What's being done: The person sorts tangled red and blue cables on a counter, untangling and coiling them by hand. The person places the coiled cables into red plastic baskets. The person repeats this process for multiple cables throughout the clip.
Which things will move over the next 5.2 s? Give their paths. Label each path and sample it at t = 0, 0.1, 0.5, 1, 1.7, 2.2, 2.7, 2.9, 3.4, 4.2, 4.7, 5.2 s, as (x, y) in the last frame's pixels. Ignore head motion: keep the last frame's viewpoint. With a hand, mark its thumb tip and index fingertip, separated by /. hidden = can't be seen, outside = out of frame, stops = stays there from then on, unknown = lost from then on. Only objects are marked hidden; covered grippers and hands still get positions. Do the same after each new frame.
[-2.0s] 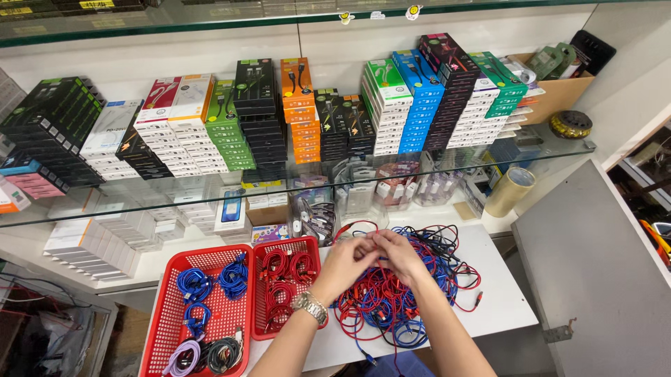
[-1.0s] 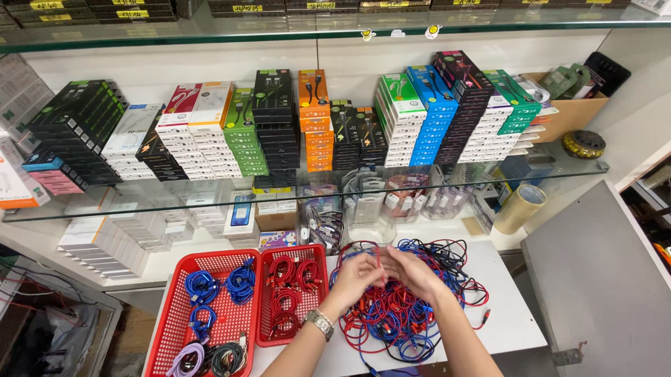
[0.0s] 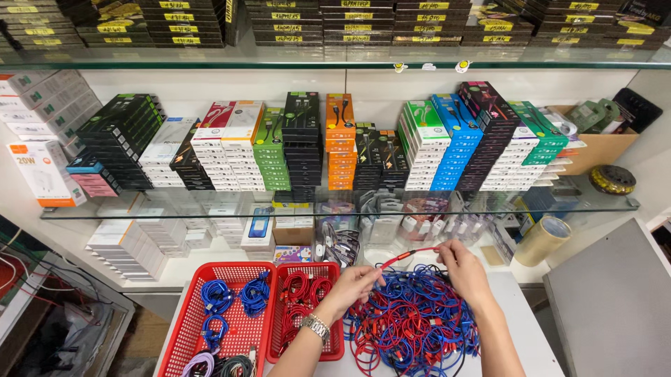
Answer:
red charging cable: (398, 258) (395, 257) (377, 259) (382, 273) (365, 278) (382, 283) (380, 285) (384, 285) (379, 299) (370, 284) (369, 267) (372, 289)
left hand: (379, 269)/(382, 286) (378, 264)/(383, 280) (366, 249)/(376, 257) (376, 267)/(382, 278) (364, 257)/(378, 258) (379, 270)/(395, 282) (375, 278)/(377, 301) (380, 271)/(394, 290) (378, 284)/(370, 301) (375, 276)/(372, 287) (373, 252)/(383, 257) (374, 268)/(383, 286)
right hand: (439, 249)/(438, 252) (428, 258)/(426, 256) (398, 275)/(391, 280) (402, 271)/(392, 284) (364, 312)/(355, 323) (403, 283)/(398, 288) (408, 280)/(400, 290) (413, 276)/(407, 282) (393, 301)/(386, 309) (387, 296)/(382, 303) (369, 302)/(360, 302) (376, 293)/(377, 274)

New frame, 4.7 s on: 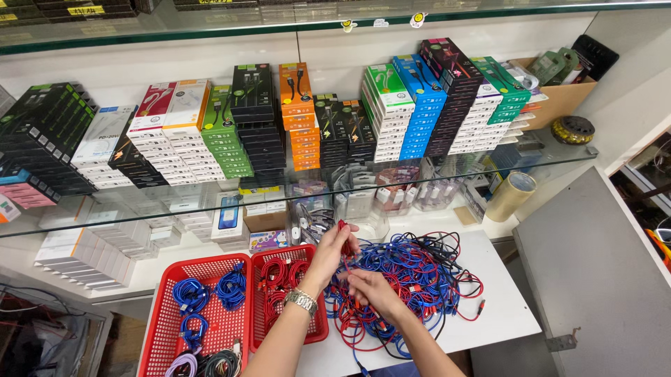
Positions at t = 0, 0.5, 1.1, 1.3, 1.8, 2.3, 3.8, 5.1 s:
red charging cable: (345, 243) (350, 265) (361, 256) (359, 256) (365, 256) (367, 258) (275, 305) (277, 309)
left hand: (347, 227)/(359, 232) (349, 244)/(361, 260) (354, 257)/(350, 257) (351, 261)/(347, 258) (360, 255)/(359, 259) (362, 257)/(358, 252) (263, 329)/(266, 326) (383, 272)/(382, 270)
right hand: (349, 277)/(340, 278) (354, 269)/(353, 249) (375, 258)/(377, 245) (374, 259)/(376, 251) (386, 252)/(378, 241) (379, 257)/(375, 254) (282, 306)/(284, 301) (407, 277)/(409, 258)

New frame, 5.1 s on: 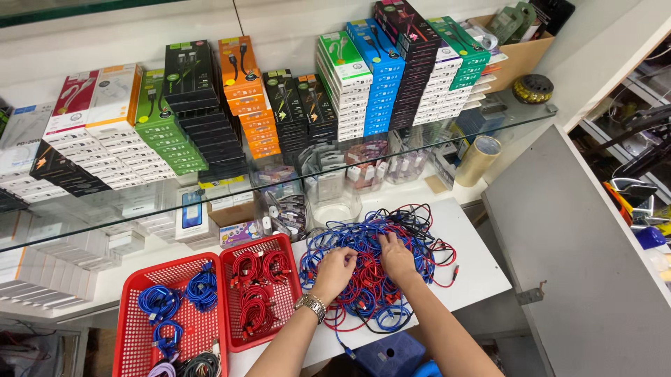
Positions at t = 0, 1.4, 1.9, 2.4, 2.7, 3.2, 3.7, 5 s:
blue charging cable: hidden (319, 251) (323, 242) (330, 241) (343, 234) (355, 241) (340, 229) (334, 228)
left hand: (355, 257)/(354, 255) (303, 248)/(316, 244) (292, 258)/(300, 253) (323, 247)/(318, 235) (341, 252)/(338, 252) (335, 244)/(340, 243) (299, 234)/(303, 230) (325, 246)/(328, 244)
right hand: (382, 257)/(382, 238) (341, 234)/(353, 228) (345, 225)/(341, 230) (356, 223)/(345, 221) (396, 193)/(378, 189) (402, 226)/(406, 215) (380, 232)/(372, 232) (372, 195)/(377, 184)

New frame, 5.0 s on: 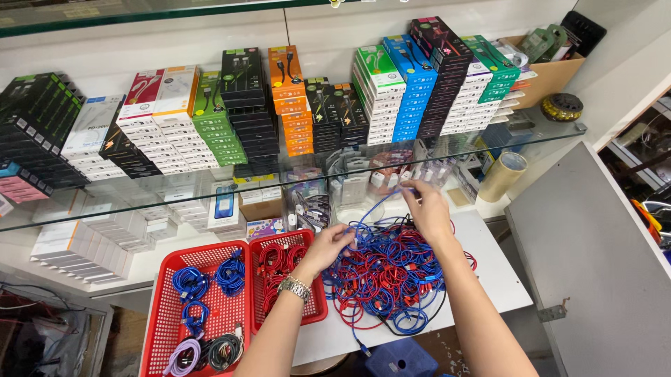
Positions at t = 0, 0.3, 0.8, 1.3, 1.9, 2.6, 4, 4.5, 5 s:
blue charging cable: (364, 220) (361, 219) (378, 222) (366, 223) (362, 231) (360, 233) (350, 239) (326, 235) (350, 227)
left hand: (354, 235)/(356, 235) (338, 218)/(349, 220) (359, 248)/(369, 246) (369, 245)/(360, 218) (333, 236)/(338, 226) (362, 239)/(364, 236) (346, 237)/(350, 249) (330, 212)/(338, 213) (331, 210)/(336, 223)
right hand: (403, 191)/(408, 182) (352, 239)/(362, 231) (398, 203)/(393, 208) (364, 218)/(359, 221) (407, 201)/(399, 202) (372, 233)/(367, 239) (363, 236)/(363, 239) (344, 273)/(337, 280) (370, 227)/(363, 230)

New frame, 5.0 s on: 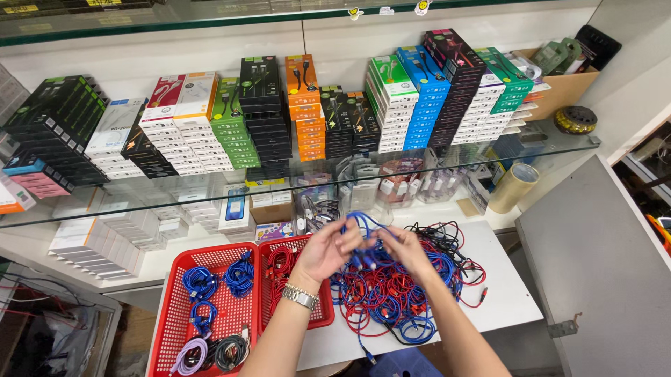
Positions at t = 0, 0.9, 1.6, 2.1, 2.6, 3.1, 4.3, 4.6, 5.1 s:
blue charging cable: (360, 232) (347, 236) (344, 264) (336, 265) (333, 262) (319, 233) (342, 260) (359, 244) (355, 243)
left hand: (342, 215)/(347, 228) (333, 218)/(341, 220) (340, 250)/(333, 265) (333, 251)/(328, 262) (325, 239)/(326, 249) (320, 223)/(329, 223) (341, 235)/(349, 258) (356, 247)/(350, 237) (346, 245)/(342, 241)
right hand: (380, 234)/(373, 236) (362, 257)/(356, 266) (392, 268)/(386, 274) (432, 230)/(426, 221) (414, 240)/(417, 240) (346, 281)/(348, 288) (351, 256)/(346, 239) (367, 238)/(365, 231) (372, 237)/(374, 232)

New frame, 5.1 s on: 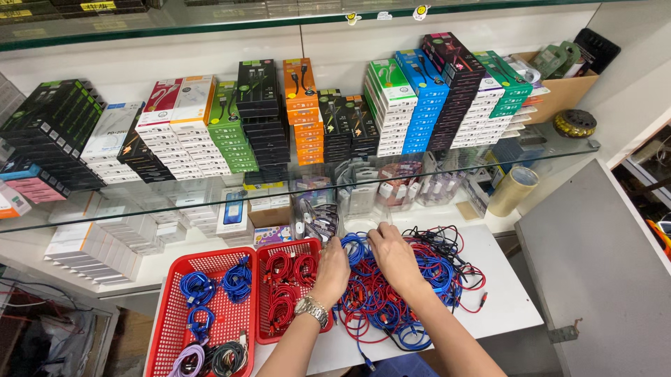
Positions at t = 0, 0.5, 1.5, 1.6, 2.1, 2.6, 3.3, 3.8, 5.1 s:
blue charging cable: (353, 249) (353, 244) (316, 264) (305, 265) (233, 294) (196, 314) (195, 305) (201, 317) (201, 317)
left hand: (344, 250)/(339, 246) (347, 240)/(345, 232) (304, 267)/(302, 256) (292, 270)/(290, 259) (217, 305)/(214, 300) (178, 327)/(173, 325) (186, 303)/(176, 301) (283, 246)/(285, 240) (388, 256)/(391, 250)
right hand: (370, 242)/(372, 238) (362, 241)/(359, 239) (321, 259)/(316, 250) (311, 262)/(306, 251) (237, 287)/(232, 278) (200, 304)/(197, 295) (204, 289)/(207, 278) (290, 243)/(288, 235) (405, 244)/(406, 250)

